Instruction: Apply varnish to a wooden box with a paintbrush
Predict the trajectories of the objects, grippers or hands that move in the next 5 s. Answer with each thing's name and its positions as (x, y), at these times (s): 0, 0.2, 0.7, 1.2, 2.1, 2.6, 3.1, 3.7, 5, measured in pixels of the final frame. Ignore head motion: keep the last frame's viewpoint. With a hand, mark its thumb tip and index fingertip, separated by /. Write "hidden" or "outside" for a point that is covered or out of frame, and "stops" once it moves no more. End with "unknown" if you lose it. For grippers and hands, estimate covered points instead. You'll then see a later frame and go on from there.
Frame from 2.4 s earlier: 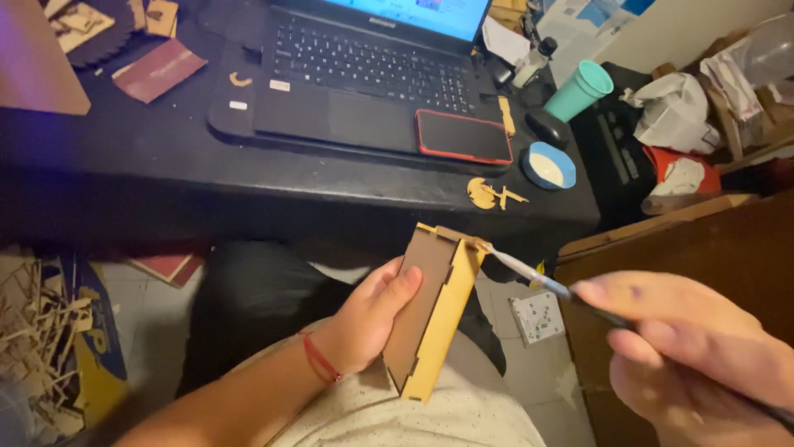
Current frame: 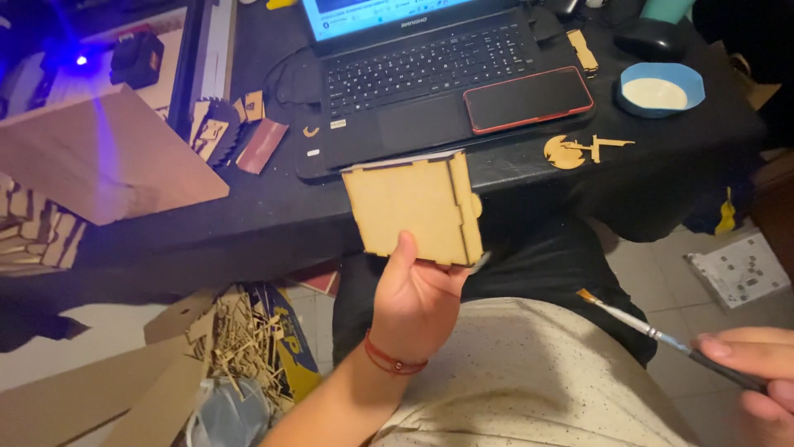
small laser-cut wooden box: (413, 209) (425, 208) (462, 237) (464, 231) (515, 289) (368, 185) (402, 207) (393, 240) (413, 258)
black-handled paintbrush: (707, 360) (706, 358) (712, 359) (710, 365) (718, 349) (720, 326) outside (756, 61) (753, 60)
left hand: (403, 234)/(424, 191) (437, 239)/(422, 195) (461, 255)/(429, 241) (420, 253)/(432, 253) (422, 309)/(448, 323) (364, 225)/(384, 169) (373, 231)/(412, 215) (383, 262)/(397, 229) (404, 275)/(405, 238)
right hand: (767, 389)/(714, 348) (760, 385)/(711, 347) (738, 388)/(757, 378) (729, 386)/(750, 382) (720, 370)/(741, 359) (757, 344)/(737, 325) outside (738, 60)/(721, 69) (729, 59)/(716, 75)

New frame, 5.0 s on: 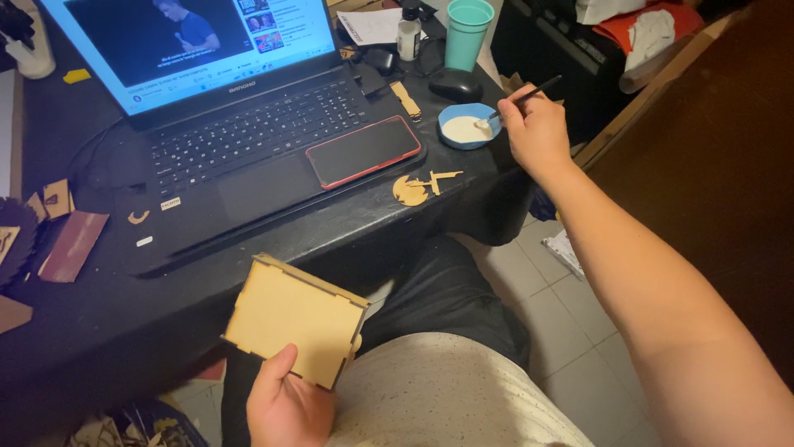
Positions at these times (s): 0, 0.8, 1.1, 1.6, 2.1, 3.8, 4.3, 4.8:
small laser-cut wooden box: (295, 322) (303, 305) (315, 318) (301, 313) (263, 297) (277, 303) (279, 307) (285, 301)
black-handled paintbrush: (519, 99) (524, 136) (446, 256) (425, 248) (410, 339) hidden hidden (433, 249)
left hand: (287, 344)/(285, 302) (308, 336)/(327, 311) (325, 349)/(319, 304) (285, 336)/(315, 293) (237, 321)/(261, 262) (254, 331)/(282, 285) (257, 334)/(288, 290) (261, 329)/(290, 288)
right hand: (504, 100)/(501, 111) (539, 126)/(539, 137) (452, 263)/(447, 244) (431, 247)/(429, 239) (400, 347)/(400, 327) unknown

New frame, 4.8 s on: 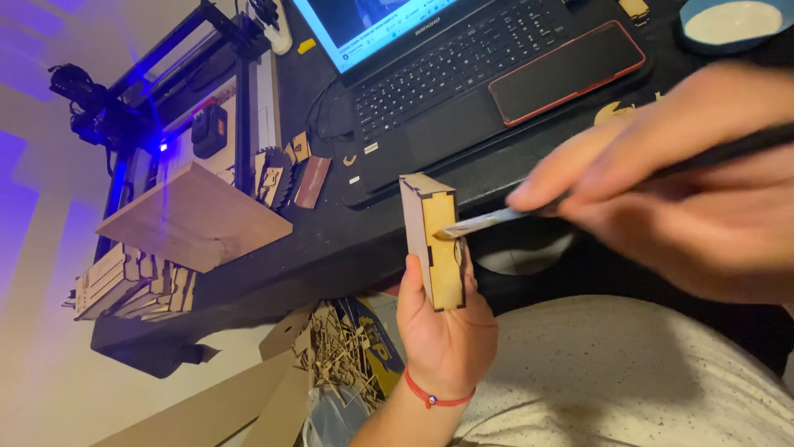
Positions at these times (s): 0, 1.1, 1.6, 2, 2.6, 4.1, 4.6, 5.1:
small laser-cut wooden box: (433, 241) (426, 236) (423, 233) (413, 230) (425, 232) (414, 234) (410, 229) (416, 231)
black-handled paintbrush: (595, 191) (590, 234) (588, 274) (575, 248) (579, 323) (613, 313) (610, 256) (574, 250)
left hand: (412, 263)/(438, 229) (404, 260)/(430, 223) (401, 257)/(417, 216) (392, 261)/(411, 215) (398, 256)/(420, 211) (401, 265)/(414, 216) (392, 257)/(415, 213) (398, 256)/(419, 214)
right hand: (563, 200)/(555, 204) (557, 271)/(560, 230) (538, 294)/(574, 274) (526, 258)/(549, 243) (549, 381)/(565, 338) (567, 328)/(590, 299) (621, 235)/(617, 269) (579, 242)/(577, 238)

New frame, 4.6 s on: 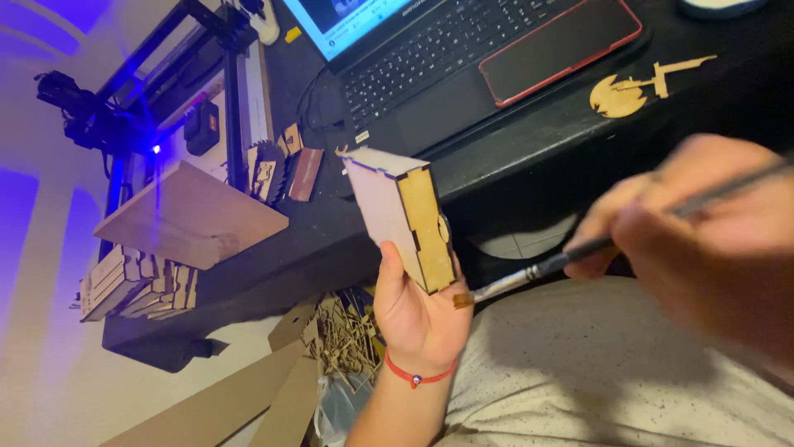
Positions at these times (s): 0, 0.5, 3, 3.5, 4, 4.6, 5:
small laser-cut wooden box: (401, 219) (407, 220) (416, 226) (415, 225) (413, 221) (425, 226) (432, 229)
black-handled paintbrush: (608, 241) (572, 234) hidden hidden (578, 178) (585, 179) (547, 281)
left hand: (384, 248)/(405, 201) (390, 247)/(410, 202) (391, 251)/(414, 208) (391, 252)/(414, 209) (390, 253)/(410, 204) (402, 252)/(431, 212) (408, 254)/(430, 218)
right hand: (619, 219)/(616, 254) (577, 225)/(573, 222) unknown

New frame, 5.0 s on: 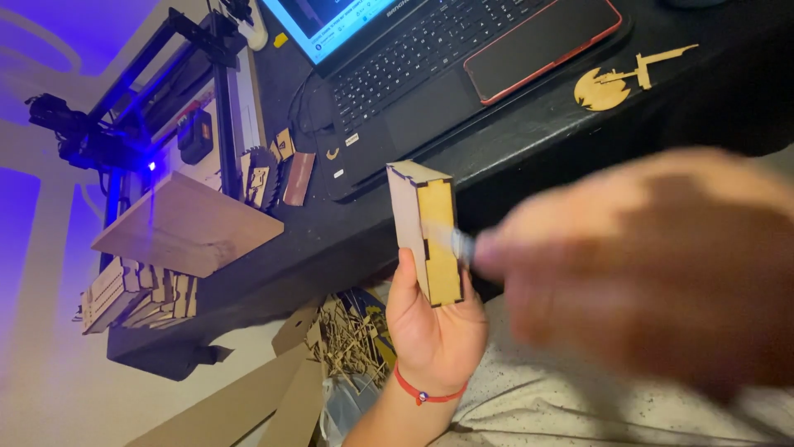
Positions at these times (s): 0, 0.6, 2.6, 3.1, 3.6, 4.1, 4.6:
small laser-cut wooden box: (426, 232) (429, 229) hidden hidden (475, 284) (496, 266) (523, 237)
black-handled paintbrush: (533, 283) outside outside outside outside outside (711, 143)
left hand: (403, 257)/(423, 222) (419, 261)/(426, 211) unknown
right hand: (535, 417)/(520, 377) outside outside outside outside outside (704, 147)/(732, 124)

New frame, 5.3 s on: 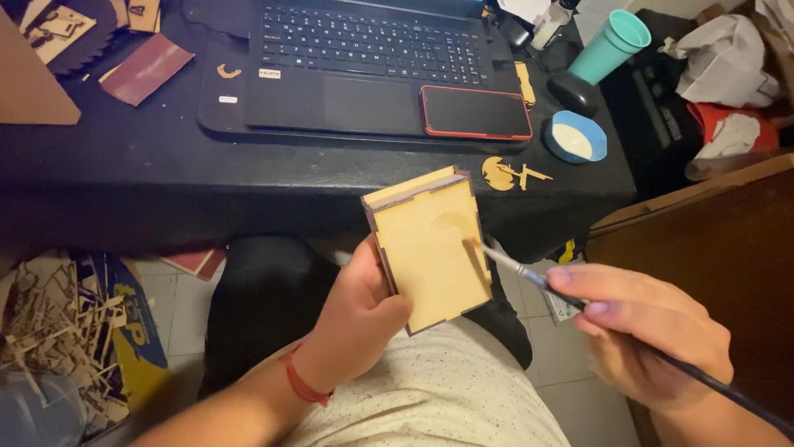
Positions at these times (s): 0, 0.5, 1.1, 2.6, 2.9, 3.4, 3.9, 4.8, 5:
black-handled paintbrush: (608, 324) (584, 293) (524, 336) (552, 303) (565, 289) (577, 294) (608, 247) (583, 329) (585, 298)
left hand: (407, 300)/(422, 232) (408, 301)/(421, 236) (420, 296)/(421, 242) (417, 308)/(434, 254) (423, 308)/(433, 266) (420, 309)/(435, 268) (422, 309)/(441, 250) (434, 303)/(438, 258) (426, 303)/(437, 246)
right hand: (587, 324)/(591, 309) (561, 288)/(568, 282) (493, 332)/(500, 318) (519, 292)/(515, 288) (546, 292)/(559, 295) (553, 301)/(570, 296) (586, 247)/(604, 250) (550, 335)/(579, 326) (538, 284)/(559, 284)

